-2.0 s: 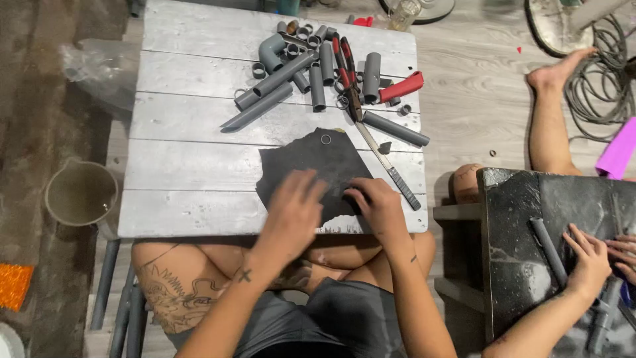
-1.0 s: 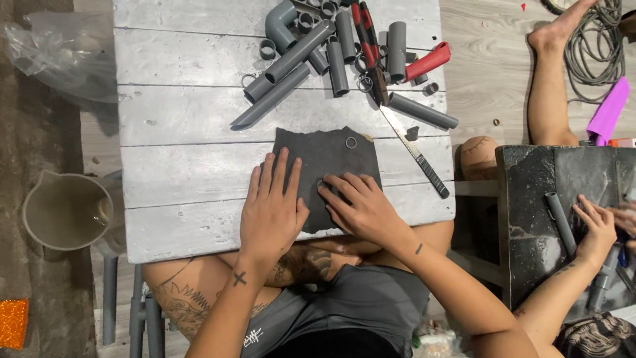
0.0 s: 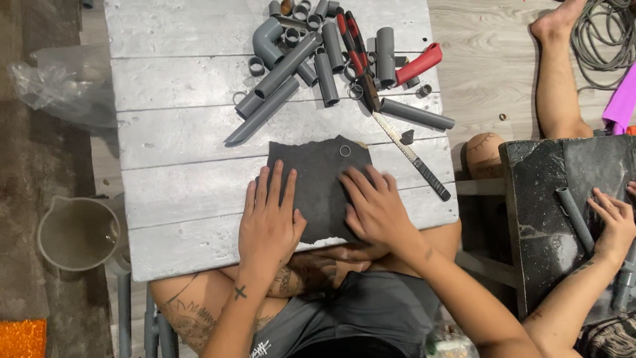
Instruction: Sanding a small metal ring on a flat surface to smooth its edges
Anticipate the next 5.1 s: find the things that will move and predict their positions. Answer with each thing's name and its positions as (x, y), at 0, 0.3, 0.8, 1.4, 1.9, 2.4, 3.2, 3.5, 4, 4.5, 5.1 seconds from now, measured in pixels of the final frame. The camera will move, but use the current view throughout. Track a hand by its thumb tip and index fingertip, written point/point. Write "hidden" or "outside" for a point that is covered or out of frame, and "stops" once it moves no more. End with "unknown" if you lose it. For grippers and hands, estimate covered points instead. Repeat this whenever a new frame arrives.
dark sandpaper sheet: (318, 189) (323, 188) (328, 190) (328, 191) (323, 195) (318, 197) (327, 207) (321, 201) (320, 198) (323, 196) (320, 200)
small thin ring: (345, 151) (345, 151) (345, 151) (345, 151) (345, 151) (345, 151) (350, 154) hidden hidden hidden (339, 188)
left hand: (296, 207)/(293, 171) (297, 208)/(295, 171) (298, 209)/(297, 170) (298, 209)/(296, 169) (297, 209)/(295, 172) (308, 209)/(296, 168) (312, 212)/(295, 170) (310, 209)/(296, 169) (311, 210)/(297, 169) (310, 212)/(298, 168) (291, 196)/(306, 159)
right hand: (350, 208)/(341, 175) (338, 209)/(329, 175) (323, 237)/(310, 204) (335, 231)/(316, 202) (343, 175)/(344, 167) (331, 192)/(326, 192) (352, 162)/(345, 158) (334, 204)/(328, 199) (361, 199)/(353, 186) (332, 203)/(324, 196) (367, 198)/(356, 190)

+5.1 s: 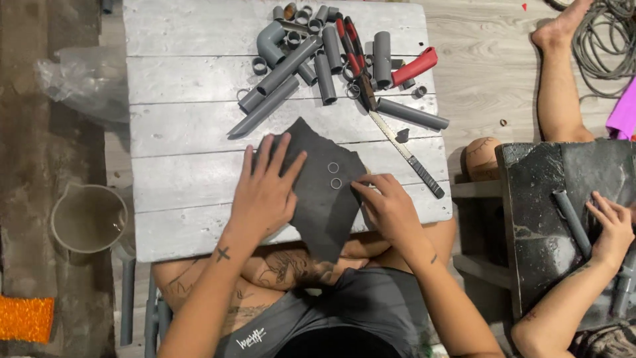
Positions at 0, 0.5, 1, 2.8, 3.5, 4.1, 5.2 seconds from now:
dark sandpaper sheet: (313, 185) (330, 182) (335, 175) (335, 175) (335, 175) (326, 173) (329, 168)
small thin ring: (336, 183) (348, 190) (357, 192) hidden hidden (353, 191) hidden
left hand: (290, 189)/(304, 154) (309, 209)/(310, 172) (285, 191)/(286, 189) (319, 232)/(357, 160) (318, 112)/(382, 51) (306, 199)/(307, 171) (304, 197)/(299, 160)
right hand: (363, 193)/(352, 185) (356, 203)/(345, 195) (337, 228)/(337, 219) (392, 130)/(344, 95) (345, 175)/(344, 102) (360, 201)/(353, 198) (321, 196)/(314, 193)

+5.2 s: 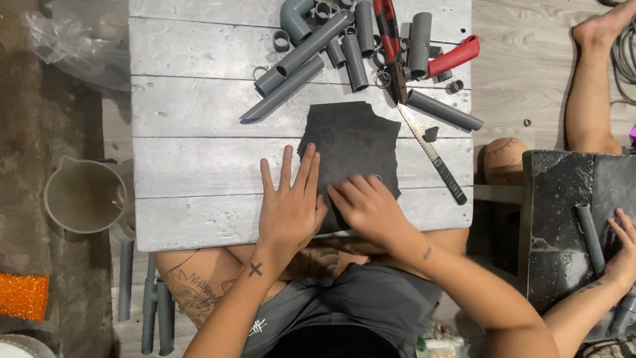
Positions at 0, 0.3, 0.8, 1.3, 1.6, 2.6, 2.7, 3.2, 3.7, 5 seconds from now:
right hand: (338, 195)/(331, 191) (366, 176)/(361, 169) (365, 164)/(361, 159) (351, 191)/(338, 180) (347, 192)/(334, 181) (342, 159)/(337, 159) (358, 155)/(354, 155) (346, 154)/(340, 153) (357, 170)/(350, 163) (364, 176)/(355, 170)

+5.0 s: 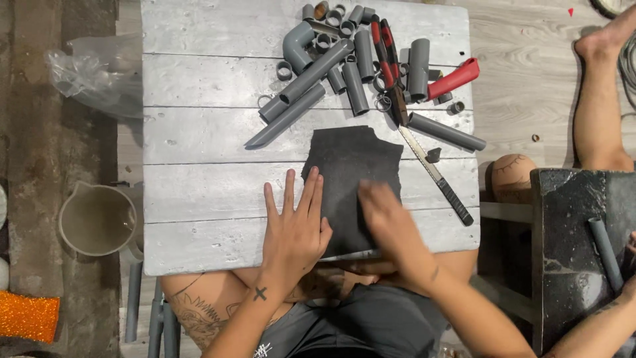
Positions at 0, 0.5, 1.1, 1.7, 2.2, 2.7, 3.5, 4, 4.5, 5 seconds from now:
right hand: (364, 197)/(355, 192) (346, 218)/(337, 208) (349, 177)/(341, 167) (344, 201)/(334, 187) (355, 208)/(349, 188) (344, 201)/(335, 184) (354, 203)/(344, 193) (337, 206)/(328, 195) (350, 184)/(352, 173) (348, 189)/(348, 185)

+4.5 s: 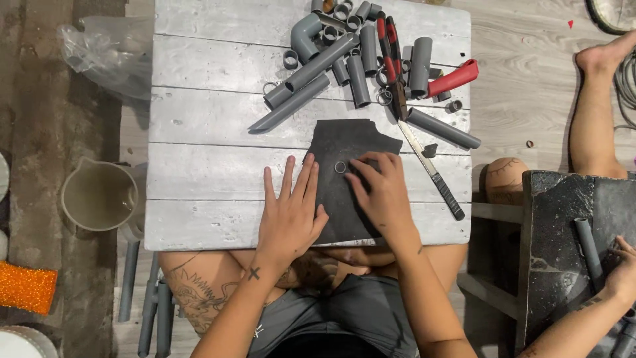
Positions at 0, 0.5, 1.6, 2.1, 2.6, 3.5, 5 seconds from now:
right hand: (349, 173)/(351, 162) (346, 179)/(346, 175) (338, 175)/(332, 172) (339, 194)/(331, 190) (349, 201)/(343, 198) (356, 157)/(350, 156) (352, 172)/(345, 163)

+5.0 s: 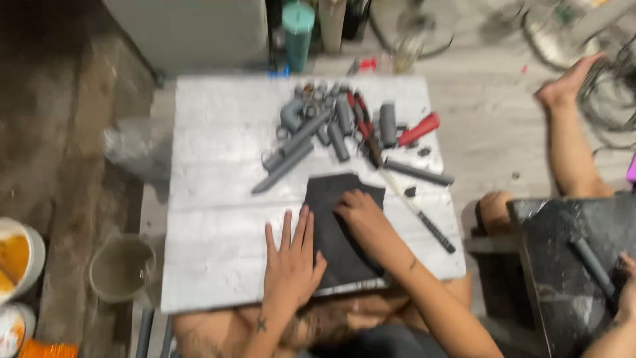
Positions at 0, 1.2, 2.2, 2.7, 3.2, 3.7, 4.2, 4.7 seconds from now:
right hand: (341, 218)/(334, 211) (338, 239)/(339, 234) (334, 225)/(327, 219) (342, 216)/(335, 200) (320, 220)/(321, 196) (348, 254)/(350, 225) (344, 248)/(332, 223) (354, 224)/(347, 198)

